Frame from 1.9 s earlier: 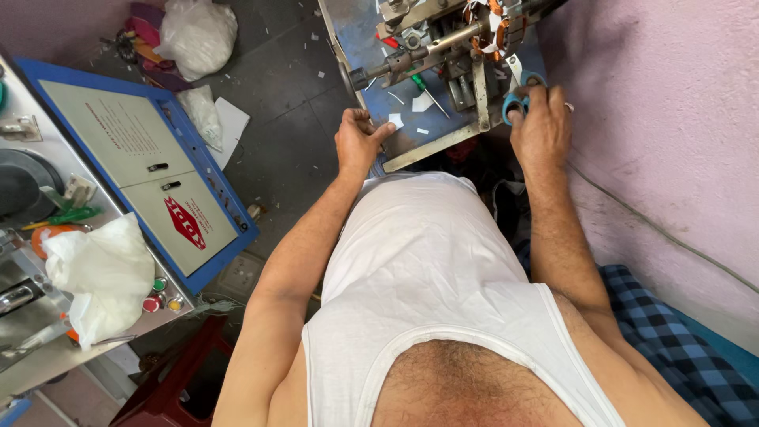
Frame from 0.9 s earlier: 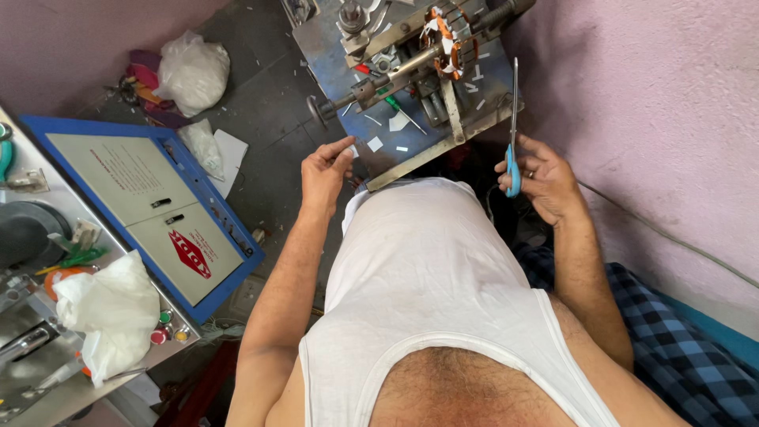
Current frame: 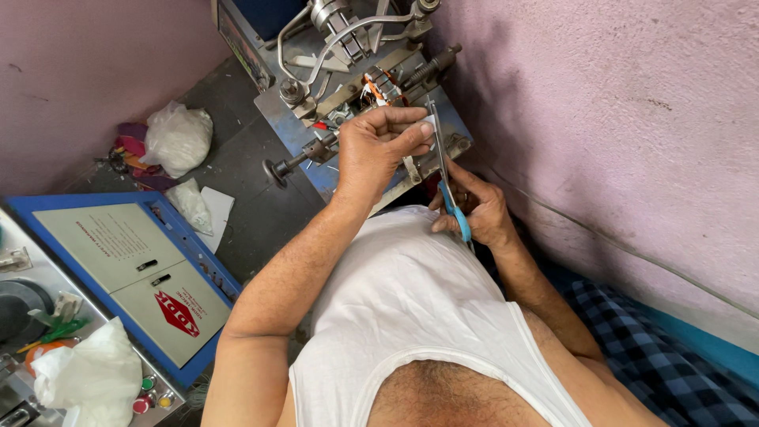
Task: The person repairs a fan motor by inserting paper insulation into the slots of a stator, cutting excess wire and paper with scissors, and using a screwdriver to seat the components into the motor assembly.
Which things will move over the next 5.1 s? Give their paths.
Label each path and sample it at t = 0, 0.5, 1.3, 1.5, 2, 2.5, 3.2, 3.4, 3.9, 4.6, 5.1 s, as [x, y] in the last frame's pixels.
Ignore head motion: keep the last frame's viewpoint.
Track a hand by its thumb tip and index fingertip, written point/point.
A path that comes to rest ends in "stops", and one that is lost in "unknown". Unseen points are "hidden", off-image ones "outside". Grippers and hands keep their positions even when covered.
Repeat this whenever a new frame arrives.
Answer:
blue-handled scissors: [446, 180] [448, 169] [427, 139] [423, 146] [425, 155] stops
small white insulation paper piece: [428, 120] [429, 113] [385, 125] [384, 126] [397, 143] [403, 150] [396, 111] [392, 111] hidden hidden hidden
copper-wound fan stator: [382, 91] [382, 91] [382, 91] [382, 91] [382, 91] [382, 91] [383, 108] [379, 108] [381, 111] stops
left hand: [425, 125]/[424, 112] [428, 117]/[426, 106] [380, 127]/[376, 115] [377, 131]/[374, 118] [395, 156]/[388, 136] [401, 159]/[397, 148] [386, 131]/[373, 94] stops
right hand: [434, 231]/[443, 159] [434, 218]/[445, 150] [422, 174]/[422, 114] [424, 159]/[412, 129] [405, 147]/[401, 131] [411, 153]/[406, 142] [403, 116]/[403, 109] [399, 117]/[399, 110] [399, 122]/[395, 112] [397, 123]/[394, 115] [395, 117]/[392, 113]

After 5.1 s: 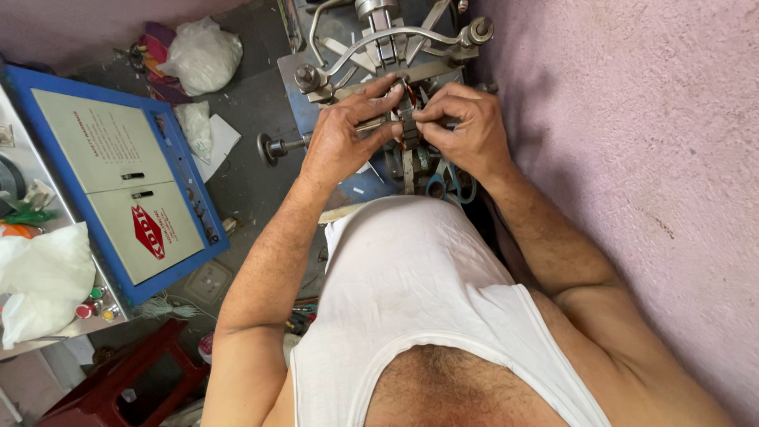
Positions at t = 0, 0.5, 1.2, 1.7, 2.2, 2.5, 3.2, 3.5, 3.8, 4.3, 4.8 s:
left hand: [403, 133]/[402, 93] [401, 135]/[402, 93] [400, 137]/[401, 98] [400, 138]/[401, 96] [402, 137]/[403, 98] [400, 138]/[401, 97] [393, 125]/[397, 70] [386, 128]/[389, 70] [392, 125]/[391, 85] [410, 154]/[391, 126] [391, 125]/[388, 112]
right hand: [419, 121]/[417, 116] [420, 126]/[421, 116] [418, 126]/[419, 115] [420, 128]/[422, 117] [420, 125]/[424, 112] [417, 125]/[422, 110] [370, 189]/[370, 169] [372, 174]/[370, 161] [360, 170]/[361, 156] [367, 187]/[361, 162] [421, 183]/[427, 175]

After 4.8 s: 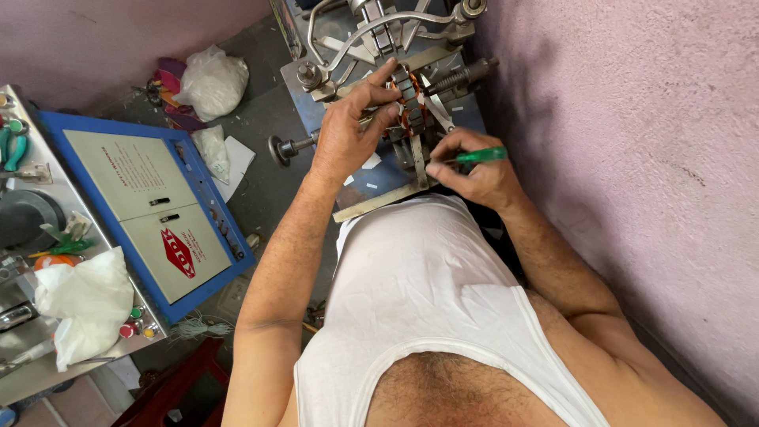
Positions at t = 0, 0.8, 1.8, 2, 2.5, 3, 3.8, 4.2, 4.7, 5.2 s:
green-handled screwdriver: [467, 158] [457, 157] [461, 163] [464, 163] [467, 160] [467, 153] [476, 146] [491, 91] [468, 80] [454, 81]
left hand: [399, 110]/[394, 97] [414, 148]/[405, 116] [417, 140]/[403, 124] [419, 144]/[405, 125] [419, 142]/[401, 127] [418, 144]/[408, 116] [416, 142]/[397, 130] stops
right hand: [433, 165]/[439, 157] [422, 127]/[427, 122] [424, 132]/[418, 124] [429, 134]/[419, 125] [431, 135]/[418, 125] [427, 133]/[418, 124] [443, 124]/[434, 116] [448, 104]/[452, 91] [439, 106]/[447, 58] [433, 108]/[432, 64]

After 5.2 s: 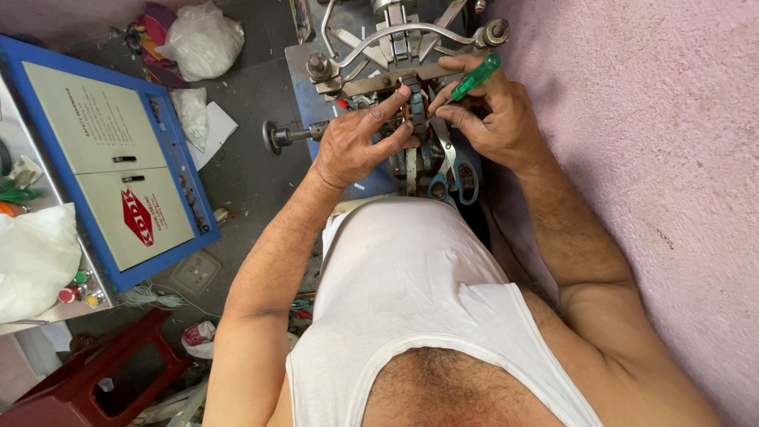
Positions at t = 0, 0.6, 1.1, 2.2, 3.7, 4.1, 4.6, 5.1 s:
green-handled screwdriver: [466, 85] [486, 86] [491, 88] [485, 108] [408, 126] [486, 106] [475, 101] [452, 111]
copper-wound fan stator: [415, 108] [414, 106] [417, 111] [417, 112] [404, 97] [406, 115] [408, 113] [411, 110]
left hand: [415, 145]/[406, 128] [414, 143]/[406, 122] [414, 145]/[416, 119] [414, 146]/[415, 119] [410, 141]/[387, 123] [404, 112]/[385, 63] [413, 154]/[398, 106] [414, 155]/[398, 127]
right hand: [440, 108]/[448, 64] [454, 103]/[468, 70] [456, 102]/[473, 72] [450, 116]/[464, 101] [402, 124]/[401, 110] [456, 109]/[476, 90] [445, 111]/[466, 89] [429, 120]/[444, 102]

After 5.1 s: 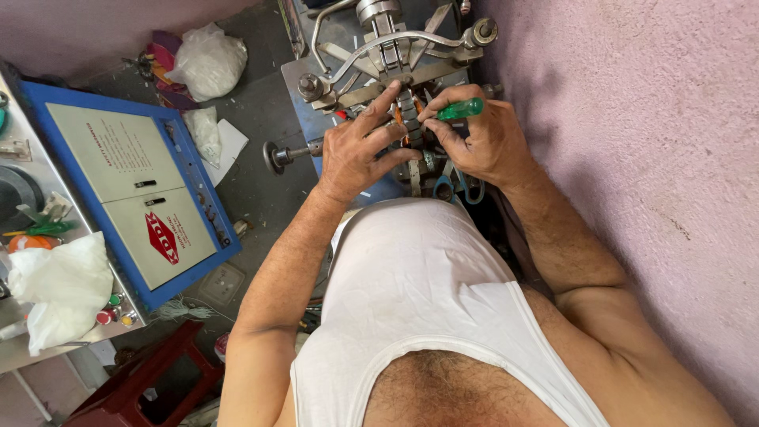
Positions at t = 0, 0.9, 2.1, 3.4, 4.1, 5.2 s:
green-handled screwdriver: hidden [567, 76] hidden [641, 58] [653, 98] [493, 258]
copper-wound fan stator: [408, 114] [422, 118] [414, 122] [451, 110] [447, 117] [420, 129]
left hand: [416, 159]/[397, 132] [420, 156]/[394, 134] [416, 153]/[401, 125] [427, 157]/[410, 134] [427, 155]/[413, 134] [413, 153]/[399, 131]
right hand: [426, 123]/[439, 105] [440, 95]/[451, 56] [463, 114]/[483, 102] [442, 108]/[447, 77] [446, 101]/[458, 74] [454, 138]/[463, 122]

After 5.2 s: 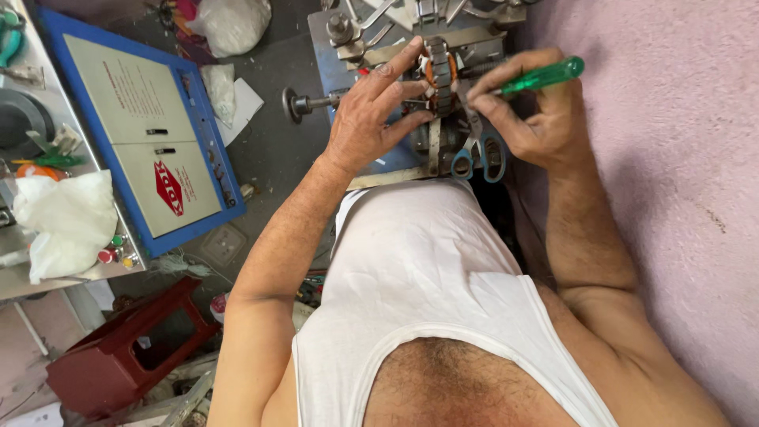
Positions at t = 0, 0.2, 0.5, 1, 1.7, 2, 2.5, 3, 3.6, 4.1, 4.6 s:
blue-handled scissors: [477, 140] [477, 140] [477, 140] [500, 108] [506, 147] [448, 179] [432, 165] [482, 189] [470, 128] [458, 145] [458, 145]
small white insulation paper piece: hidden hidden [364, 139] [349, 144] [416, 112] [436, 105] [426, 94] [398, 104] [415, 114] [451, 128] [452, 108]
green-handled screwdriver: hidden [357, 156] [354, 134] [391, 125] [391, 125] [391, 125] [391, 125] [391, 125] hidden hidden hidden
left hand: [430, 117]/[418, 90] [373, 124]/[364, 117] [365, 143]/[328, 127] [346, 146]/[345, 136] [408, 116]/[411, 100] [429, 108]/[430, 93] [419, 100]/[420, 84] [395, 104]/[400, 88] [405, 116]/[409, 104] [441, 127]/[440, 112] [444, 121]/[444, 104]
right hand: [476, 102]/[489, 85] [439, 168]/[433, 145] [402, 144]/[404, 111] [475, 137]/[490, 123] [503, 174]/[518, 140] [436, 227]/[450, 157] [421, 214]/[440, 145] [465, 243]/[486, 160] [457, 159]/[473, 97] [448, 139]/[451, 116] [457, 116]/[460, 99]

